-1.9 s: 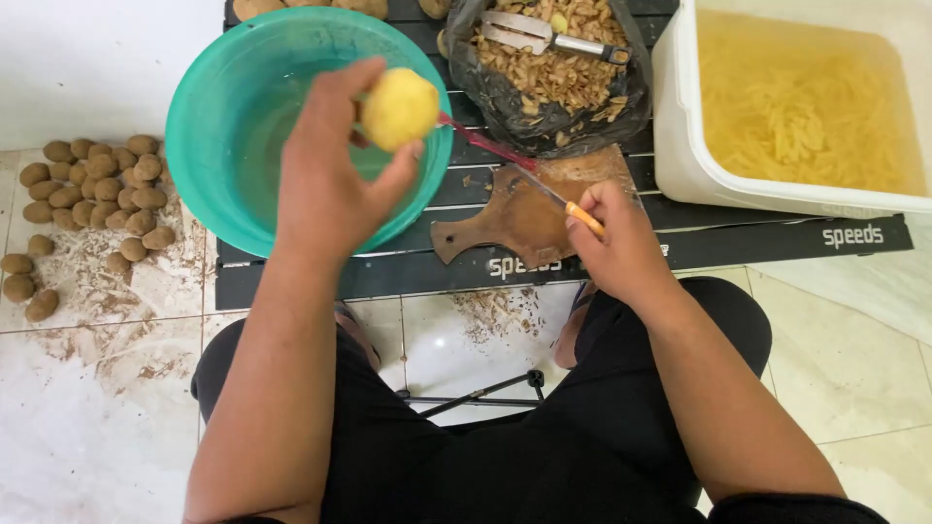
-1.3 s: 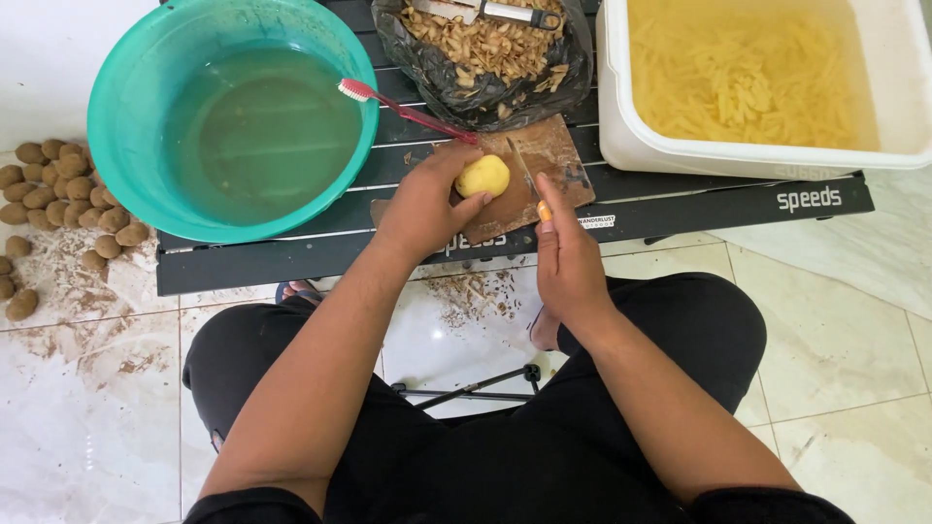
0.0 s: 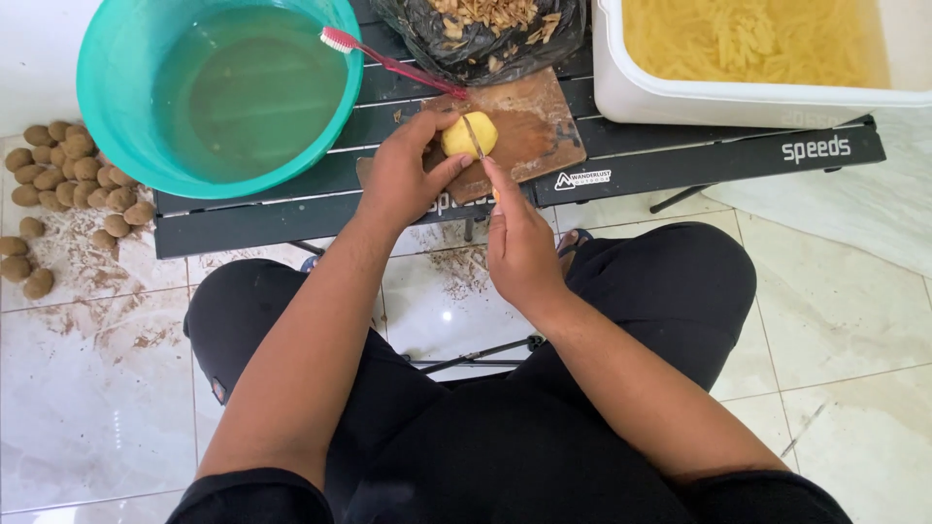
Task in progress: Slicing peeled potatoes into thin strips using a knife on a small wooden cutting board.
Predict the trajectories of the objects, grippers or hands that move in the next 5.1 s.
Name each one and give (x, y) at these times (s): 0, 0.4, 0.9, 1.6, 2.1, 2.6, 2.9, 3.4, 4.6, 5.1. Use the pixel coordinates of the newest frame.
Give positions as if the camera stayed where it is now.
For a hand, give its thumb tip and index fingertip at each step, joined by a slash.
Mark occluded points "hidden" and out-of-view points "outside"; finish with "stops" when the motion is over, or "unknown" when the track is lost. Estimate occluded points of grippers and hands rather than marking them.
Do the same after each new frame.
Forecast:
orange-handled knife: (482, 156) (474, 145) (476, 155) (468, 149) (469, 156) (492, 159) (538, 79) (525, 96) (543, 87) (512, 138)
peeled potato: (469, 137) (465, 138) (467, 142) (468, 140) (469, 139) (483, 134) (488, 134) (488, 134) (492, 134) (463, 129)
peeled potato half: hidden hidden hidden hidden hidden (450, 138) (453, 136) (384, 85) (245, 157) (245, 157)
left hand: (475, 162)/(457, 118) (467, 153)/(451, 111) (466, 156)/(453, 113) (462, 156)/(452, 118) (459, 157)/(448, 118) (466, 158)/(448, 113) (470, 172)/(453, 104) (401, 121)/(374, 52) (496, 158)/(484, 116) (473, 161)/(462, 105)
right hand: (502, 207)/(487, 157) (491, 200)/(482, 154) (491, 215)/(485, 167) (478, 210)/(476, 154) (476, 216)/(475, 167) (509, 194)/(486, 153) (566, 116)/(543, 78) (551, 130)/(528, 95) (568, 121)/(545, 89) (532, 158)/(513, 125)

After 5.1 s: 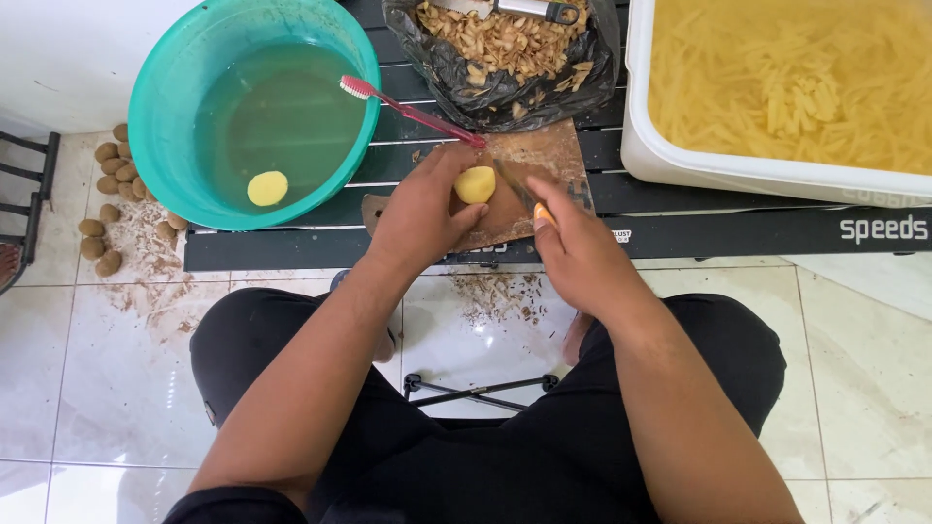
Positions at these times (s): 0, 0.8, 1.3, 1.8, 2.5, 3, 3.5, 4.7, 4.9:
orange-handled knife: (524, 196) (499, 200) (496, 198) (501, 212) (502, 199) (493, 202) stops
left hand: (485, 213)/(478, 155) (481, 209)/(467, 157) (482, 205)/(470, 174) stops
right hand: (543, 222)/(528, 181) (520, 256)/(508, 207) (511, 259)/(500, 203) (519, 259)/(508, 212) (515, 258)/(514, 208) (505, 264)/(504, 209) (508, 258)/(494, 208) (509, 257)/(502, 205) (512, 257)/(501, 213)

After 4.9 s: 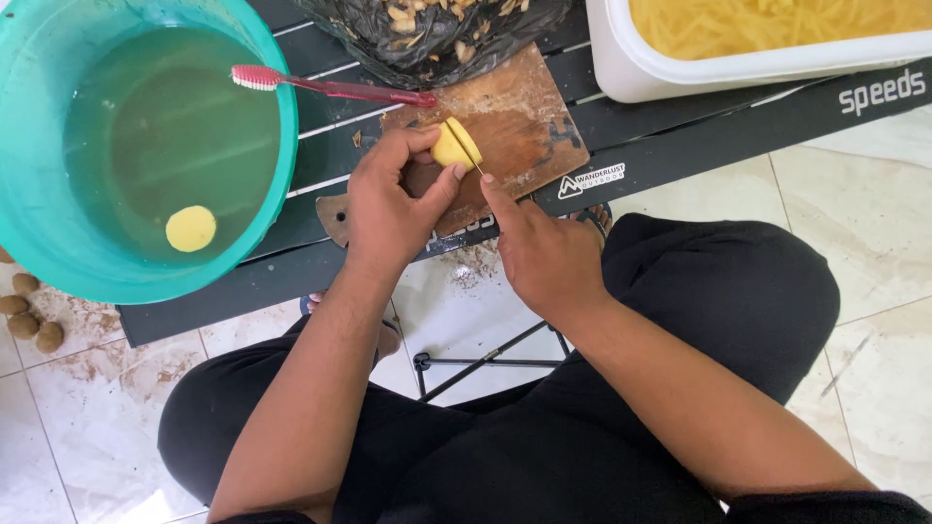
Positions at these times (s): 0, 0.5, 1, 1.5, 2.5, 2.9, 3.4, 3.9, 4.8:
orange-handled knife: (475, 164) (503, 153) (510, 169) (481, 174) (476, 174) (470, 171) (467, 168) (467, 159) (470, 171)
right hand: (510, 223)/(485, 175) (536, 215)/(522, 164) (551, 206)/(524, 166) (519, 244)/(493, 188) (509, 239)/(486, 182) (509, 236)/(483, 183) (505, 232)/(479, 177) (503, 227)/(482, 170) (512, 250)/(490, 188)

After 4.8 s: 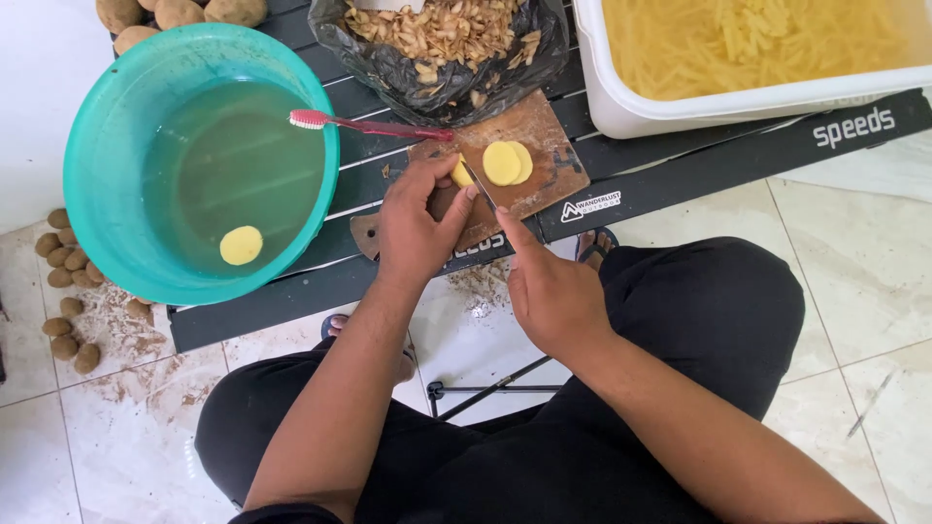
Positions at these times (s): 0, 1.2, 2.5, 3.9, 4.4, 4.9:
peeled potato: (462, 173) (483, 174) (464, 184) (463, 189) stops
left hand: (472, 189)/(457, 158) (476, 185)/(466, 173) (479, 204)/(458, 173) (469, 206)/(457, 179) stops
right hand: (520, 262)/(501, 208) (511, 259)/(497, 197) (523, 260)/(505, 208) (499, 264)/(484, 213) (501, 264)/(487, 215) (513, 264)/(494, 208)

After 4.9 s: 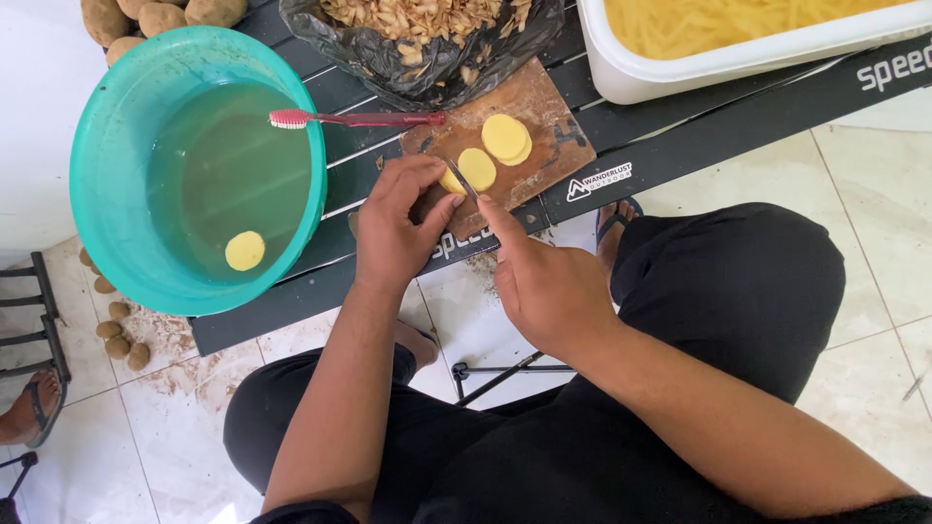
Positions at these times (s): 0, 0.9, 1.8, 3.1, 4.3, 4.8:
orange-handled knife: (467, 186) (462, 193) (458, 194) (516, 132) (475, 76) (506, 64)
round potato slice: (504, 137) (504, 137) (504, 137) (504, 137) hidden (472, 132)
left hand: (462, 196)/(444, 168) (458, 196)/(440, 171) (452, 192)/(442, 174) (452, 194)/(443, 164) (531, 180)/(501, 122) (490, 175)/(464, 106)
right hand: (510, 255)/(485, 195) (503, 261)/(481, 204) (491, 256)/(473, 204) (547, 162)/(528, 128) (509, 122)/(491, 71) (560, 95)/(518, 63)

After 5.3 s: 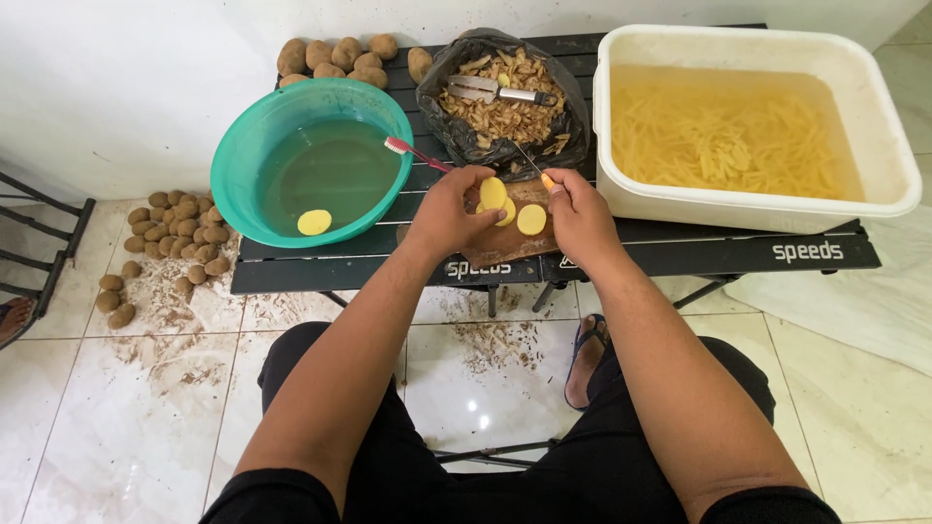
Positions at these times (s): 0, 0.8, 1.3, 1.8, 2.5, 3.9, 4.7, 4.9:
orange-handled knife: (539, 172) (489, 210) (475, 223) (477, 223) (479, 224) (472, 229) stops
round potato slice: (492, 192) (466, 223) stops
left hand: (498, 219)/(490, 176) (471, 242)/(463, 206) (467, 242)/(460, 209) stops
right hand: (558, 189)/(543, 177) (508, 234)/(495, 209) (489, 268)/(478, 227) (491, 273)/(483, 229) (488, 276)/(488, 230) (482, 286)/(480, 239) (477, 276)/(478, 229) (476, 273)/(474, 226)

